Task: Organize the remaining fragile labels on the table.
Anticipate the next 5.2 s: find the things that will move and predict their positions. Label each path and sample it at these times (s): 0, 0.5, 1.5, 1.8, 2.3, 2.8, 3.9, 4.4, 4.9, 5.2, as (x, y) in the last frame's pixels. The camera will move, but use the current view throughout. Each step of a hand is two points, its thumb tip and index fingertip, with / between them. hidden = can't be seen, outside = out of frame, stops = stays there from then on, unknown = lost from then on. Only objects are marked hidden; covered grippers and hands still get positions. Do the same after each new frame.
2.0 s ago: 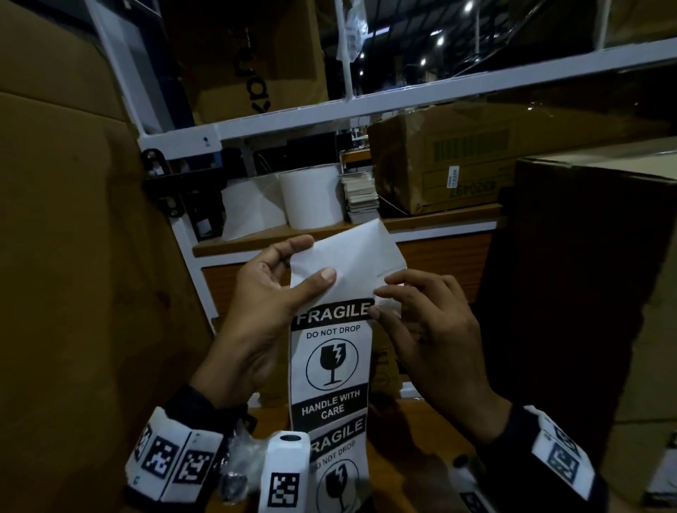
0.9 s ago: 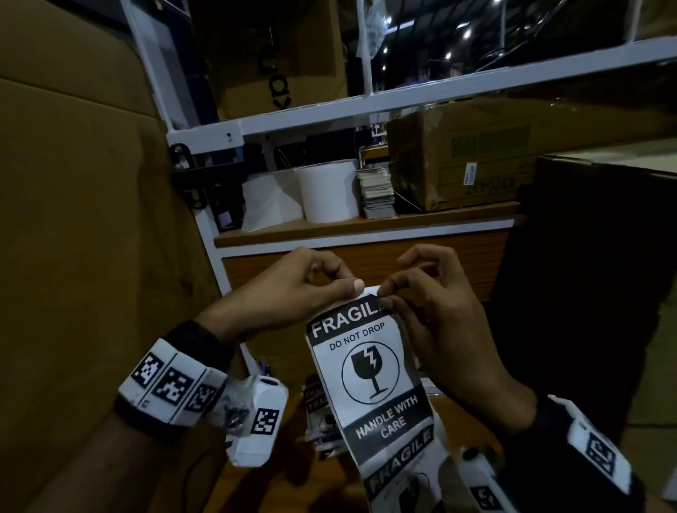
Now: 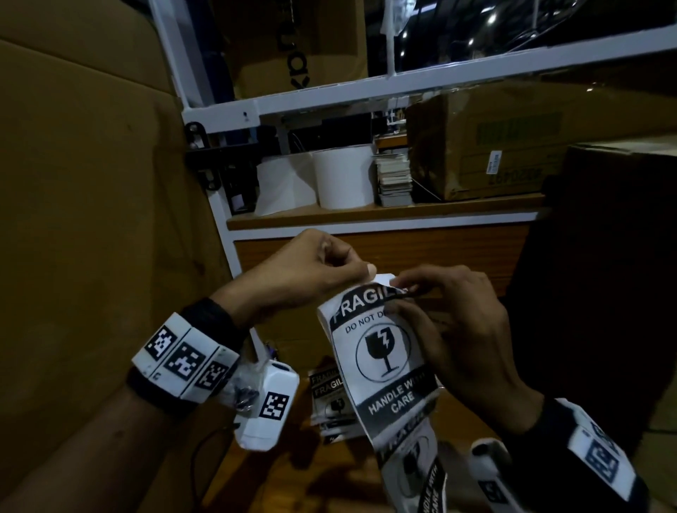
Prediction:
strip of fragile labels with white backing: (389, 386) (392, 398) (389, 399) (393, 400) (402, 396) (396, 383) (389, 361) (375, 368) (354, 360) (378, 364)
left hand: (371, 266)/(365, 282) (372, 278)/(368, 292) (378, 288)/(358, 302) (385, 284)/(367, 295) (386, 279)/(368, 297) (357, 289)/(377, 255) (372, 272)/(377, 256) (344, 255)/(343, 241) (325, 260)/(329, 244) (355, 287)/(366, 250)
right hand: (400, 308)/(409, 273) (400, 313)/(400, 292) (401, 335)/(401, 316) (407, 336)/(408, 316) (428, 325)/(425, 312) (434, 294)/(440, 285) (405, 272)/(398, 250) (410, 268)/(409, 253) (410, 296)/(412, 271) (403, 307)/(411, 279)

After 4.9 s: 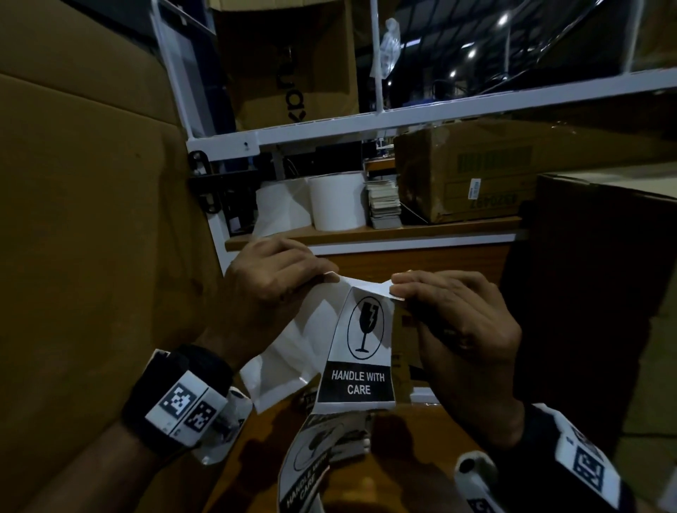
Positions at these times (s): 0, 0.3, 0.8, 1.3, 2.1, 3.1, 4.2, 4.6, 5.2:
strip of fragile labels with white backing: (351, 370) (373, 374) (369, 379) (367, 379) (367, 392) (373, 362) outside outside outside
left hand: (323, 278)/(326, 264) (351, 303)/(360, 269) (360, 295)/(367, 287) (336, 288)/(345, 285) (347, 328)/(360, 289) (342, 332)/(358, 299) (388, 462)/(395, 468) (417, 511)/outside outside
right hand: (401, 310)/(402, 287) (395, 320)/(401, 295) (416, 320)/(415, 290) (405, 346)/(402, 329) (402, 347)/(402, 326) (388, 300)/(389, 300) (424, 455)/(408, 475) (468, 457)/(460, 478) (498, 468)/(487, 488)

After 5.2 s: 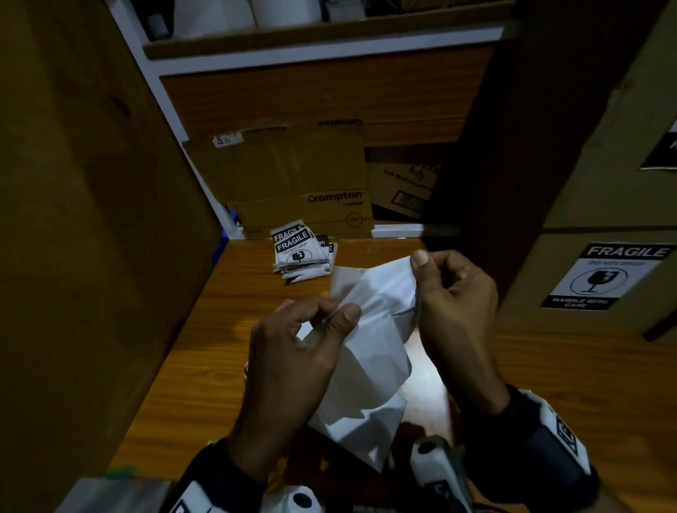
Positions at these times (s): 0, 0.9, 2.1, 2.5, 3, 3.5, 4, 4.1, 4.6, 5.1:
strip of fragile labels with white backing: (365, 365) (326, 303) (331, 298) (327, 293) (343, 271) (343, 265) (325, 259) (318, 258) (318, 257) (353, 242)
left hand: (352, 310)/(348, 320) (326, 251)/(323, 244) (309, 261)/(307, 234) (288, 251)/(289, 223) (309, 215)/(315, 197) (320, 200)/(327, 185) (305, 202)/(312, 178) (305, 192)/(310, 175) (305, 181)/(303, 171) (305, 181)/(326, 160)
right hand: (419, 252)/(407, 269) (450, 185)/(382, 227) (383, 208)/(394, 205) (398, 203)/(413, 185) (397, 170)/(390, 187) (467, 156)/(450, 123) (364, 209)/(345, 177) (364, 197)/(350, 169) (386, 178)/(380, 167) (361, 195)/(351, 161)

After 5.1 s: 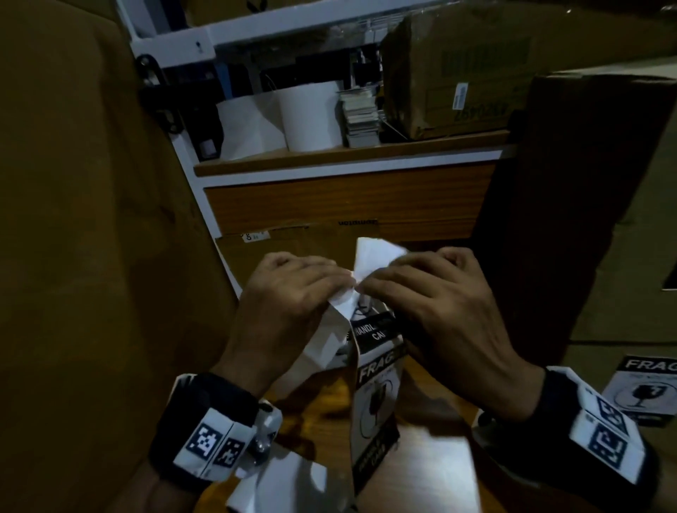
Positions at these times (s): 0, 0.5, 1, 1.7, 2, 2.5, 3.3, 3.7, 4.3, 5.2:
strip of fragile labels with white backing: (372, 358) (314, 366) (326, 369) (309, 355) (302, 351) (290, 328) (323, 306) (319, 287) (303, 307) (312, 317)
left hand: (326, 294)/(346, 275) (296, 288)/(309, 276) (310, 285)/(319, 263) (294, 290)/(298, 267) (291, 275)/(299, 261) (274, 250)/(275, 229) (310, 279)/(315, 277) (298, 256)/(308, 251) (301, 262)/(312, 239) (311, 265)/(320, 237)
right hand: (380, 311)/(370, 279) (405, 294)/(401, 211) (375, 283)/(367, 263) (399, 311)/(390, 290) (399, 310)/(391, 287) (421, 259)/(409, 245) (412, 231)/(417, 213) (382, 236)/(380, 217) (330, 247)/(328, 229) (330, 252)/(338, 241)

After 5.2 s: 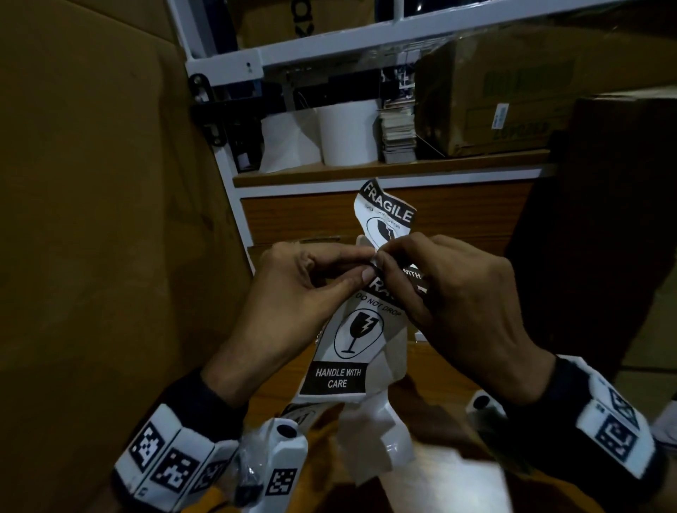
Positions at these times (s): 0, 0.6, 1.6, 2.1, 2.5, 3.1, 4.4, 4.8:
strip of fragile labels with white backing: (365, 328) (374, 321) (363, 306) (362, 304) (363, 309) (346, 282) (378, 315) (382, 336)
left hand: (365, 277)/(375, 250) (358, 267)/(362, 252) (351, 270)/(356, 244) (353, 269)/(360, 237) (355, 268)/(365, 240) (308, 243)/(307, 221) (358, 269)/(357, 244) (359, 266)/(359, 239)
right hand: (386, 265)/(390, 254) (399, 237)/(393, 239) (384, 268)/(382, 251) (382, 267)/(383, 248) (382, 257)/(388, 247) (377, 270)/(383, 252) (383, 270)/(373, 254) (390, 269)/(384, 245)

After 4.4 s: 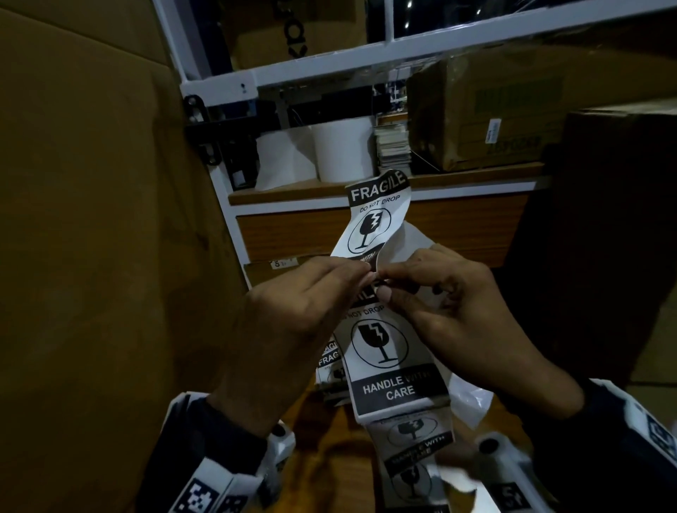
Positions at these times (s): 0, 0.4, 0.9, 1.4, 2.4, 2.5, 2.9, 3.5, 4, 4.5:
strip of fragile labels with white backing: (381, 338) (386, 361) (393, 342) (394, 338) (394, 344) (401, 350) (407, 353) (422, 358) (436, 357) (437, 354)
left hand: (359, 292)/(357, 266) (360, 289)/(359, 261) (365, 277)/(364, 258) (367, 284)/(367, 262) (363, 260)/(358, 266) (367, 264)/(364, 276) (373, 286)/(367, 258) (384, 305)/(379, 300) (393, 309)/(385, 300) (388, 301)/(383, 287)
right hand: (385, 291)/(373, 275) (392, 291)/(385, 265) (396, 302)/(385, 258) (383, 308)/(370, 254) (410, 295)/(389, 272) (413, 298)/(392, 281) (418, 306)/(400, 293) (422, 309)/(399, 299) (428, 308)/(406, 300) (437, 303)/(413, 286)

